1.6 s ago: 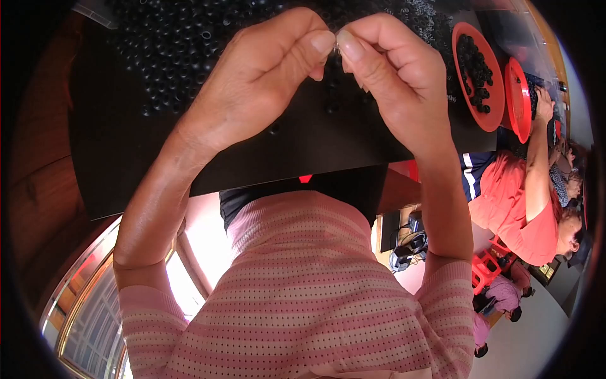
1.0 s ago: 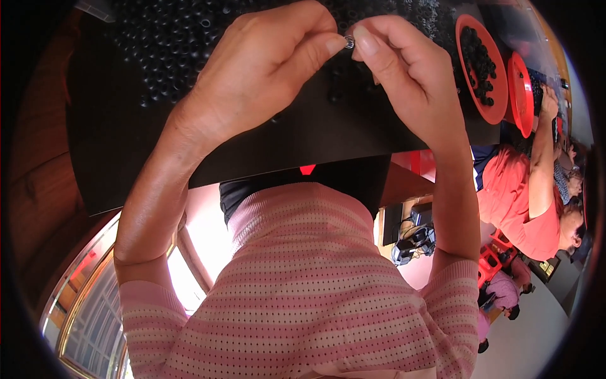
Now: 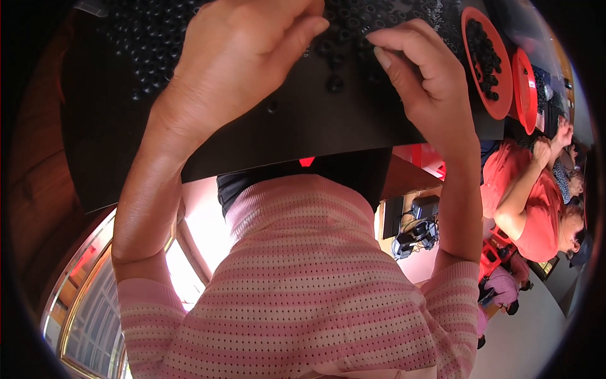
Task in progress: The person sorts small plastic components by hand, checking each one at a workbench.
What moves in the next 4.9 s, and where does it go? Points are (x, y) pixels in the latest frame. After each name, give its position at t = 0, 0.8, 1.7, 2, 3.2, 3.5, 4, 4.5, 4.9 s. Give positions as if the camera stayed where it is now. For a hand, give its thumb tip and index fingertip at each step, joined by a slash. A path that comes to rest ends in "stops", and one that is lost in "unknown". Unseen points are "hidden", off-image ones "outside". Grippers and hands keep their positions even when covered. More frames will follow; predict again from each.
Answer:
black round plastic shell: hidden hidden (391, 45) (349, 5) outside outside outside outside outside
small metal spring: hidden hidden hidden hidden hidden hidden hidden (336, 33) outside
left hand: (340, 22)/(334, 15) (321, 10)/(308, 22) (375, 35)/(379, 59) outside outside outside outside outside outside
right hand: (383, 52)/(373, 37) (402, 86)/(406, 63) (389, 55)/(411, 34) (359, 42)/outside (407, 57)/(402, 46) (368, 68)/(360, 54) (322, 56)/(328, 51) (352, 48)/(352, 35) outside

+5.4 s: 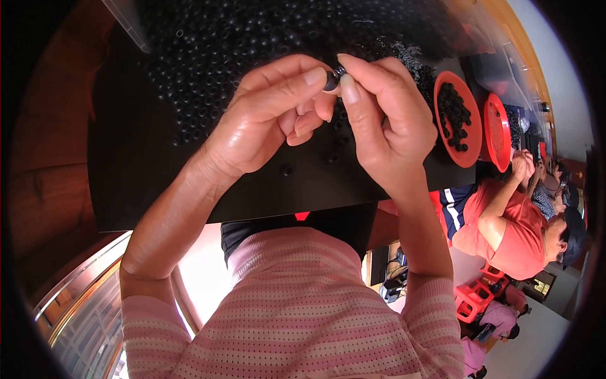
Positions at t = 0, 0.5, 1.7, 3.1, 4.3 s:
black round plastic shell: (329, 81) (332, 82) (311, 67) (338, 91) (348, 109)
small black plastic plunger: hidden hidden hidden (371, 100) (361, 107)
left hand: (314, 67)/(335, 71) (316, 68)/(337, 76) (256, 60)/(290, 73) (321, 73)/(342, 84) (338, 93)/(351, 105)
right hand: (345, 83)/(345, 65) (337, 88)/(337, 74) (366, 108)/(363, 96) (378, 97)/(373, 91) (363, 114)/(369, 100)

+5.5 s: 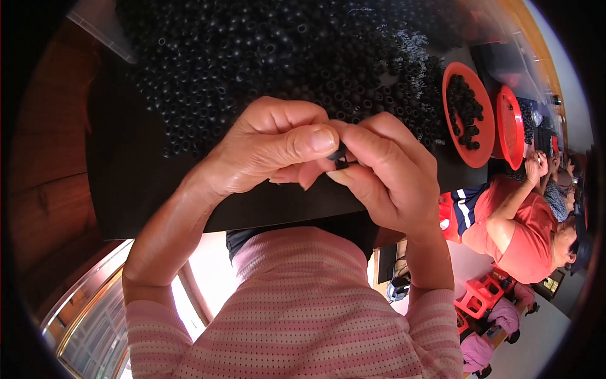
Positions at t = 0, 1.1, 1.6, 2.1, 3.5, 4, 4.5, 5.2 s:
black round plastic shell: hidden hidden hidden hidden (330, 100) (328, 97) (312, 79) (312, 75)
small metal spring: hidden hidden hidden hidden hidden hidden (357, 97) (314, 77)
left hand: (333, 130)/(327, 157) (257, 51)/(292, 109) (258, 43)/(289, 98) (282, 53)/(309, 108) (311, 92)/(335, 84) (310, 86)/(330, 85) (287, 72)/(314, 69) (287, 64)/(315, 71)
right hand: (327, 171)/(335, 124) (463, 118)/(466, 99) (370, 113)/(365, 100) (373, 113)/(373, 102) (348, 112)/(340, 87) (405, 102)/(407, 101) (371, 96)/(368, 92) (324, 63)/(310, 57)

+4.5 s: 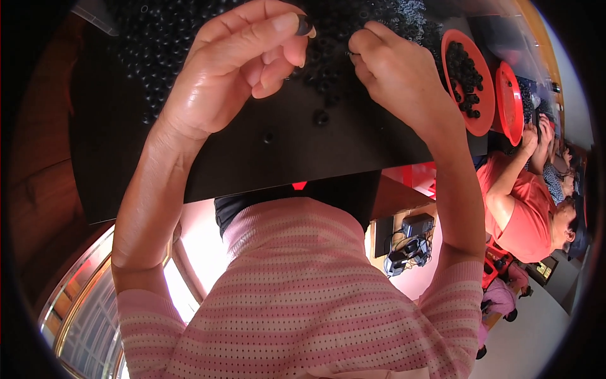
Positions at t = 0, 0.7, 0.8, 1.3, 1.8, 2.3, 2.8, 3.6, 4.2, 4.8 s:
black round plastic shell: (303, 25) (303, 18) (298, 17) (301, 10) (293, 28) (319, 41) (315, 40) (323, 49) (324, 66) (344, 97)
small metal spring: (352, 54) (305, 11) (290, 8) hidden hidden hidden hidden hidden hidden hidden
small black plastic plunger: hidden hidden hidden hidden hidden (340, 44) (331, 37) (335, 53) (330, 76) hidden
left hand: (275, 17)/(305, 17) (275, 7)/(306, 16) (270, 7)/(301, 15) outside/(309, 13) (202, 22)/(227, 65) (295, 22)/(326, 35) (294, 18)/(322, 29) (305, 27)/(329, 48) (316, 40)/(313, 73) (341, 66)/(331, 104)
right hand: (366, 54)/(364, 49) outside (317, 6)/outside (354, 35)/(353, 5) (369, 94)/(366, 83) (356, 57)/(345, 41) (343, 46)/(336, 20) (339, 60)/(341, 41) (318, 90)/(320, 44) (319, 102)/(339, 77)

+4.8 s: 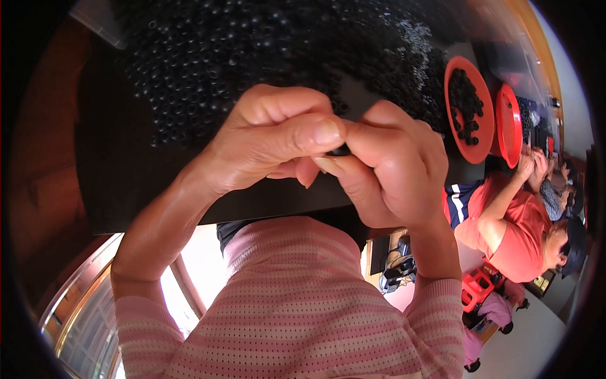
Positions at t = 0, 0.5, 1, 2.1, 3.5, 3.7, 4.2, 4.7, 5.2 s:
black round plastic shell: (339, 150) (470, 108) hidden hidden hidden hidden hidden hidden hidden
black round plastic shell: hidden hidden hidden hidden (283, 77) (278, 75) (268, 70) (259, 67) (299, 83)
left hand: (338, 122)/(327, 153) (255, 37)/(296, 113) (233, 17)/(274, 69) (210, 1)/(265, 59) (220, 69)/(264, 92) (209, 50)/(252, 75) (186, 67)/(224, 89) (227, 54)/(271, 77) (275, 72)/(312, 70)
right hand: (316, 151)/(336, 132) (469, 115)/(472, 106) (390, 104)/(387, 90) (316, 141)/(311, 125) (361, 126)/(353, 114) (357, 121)/(348, 109) (297, 121)/(302, 119) (316, 127)/(307, 123) (312, 75)/(303, 58)

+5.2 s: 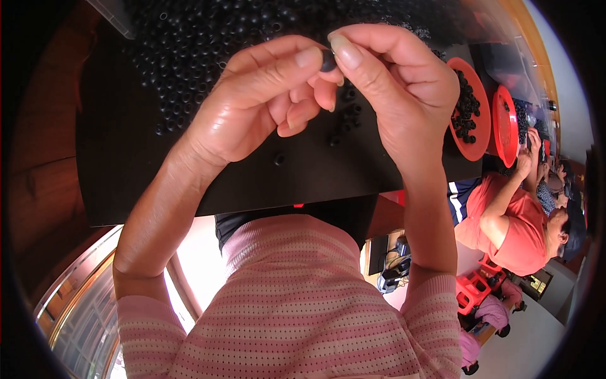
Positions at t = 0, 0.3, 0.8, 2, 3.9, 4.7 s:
black round plastic shell: (326, 61) (341, 66) (341, 59) (341, 54) (361, 93) (364, 111)
small metal spring: (332, 51) (346, 54) hidden hidden hidden hidden
small black plastic plunger: hidden hidden hidden (384, 112) (375, 93) (375, 116)
left hand: (305, 46)/(337, 52) (319, 51)/(352, 58) (319, 43)/(349, 57) (314, 30)/(346, 60) (351, 71)/(363, 94) (371, 96)/(363, 116)
right hand: (344, 50)/(335, 34) (353, 53)/(344, 40) (366, 71)/(360, 33) (384, 115)/(382, 106) (371, 99)/(379, 87) (371, 122)/(383, 113)

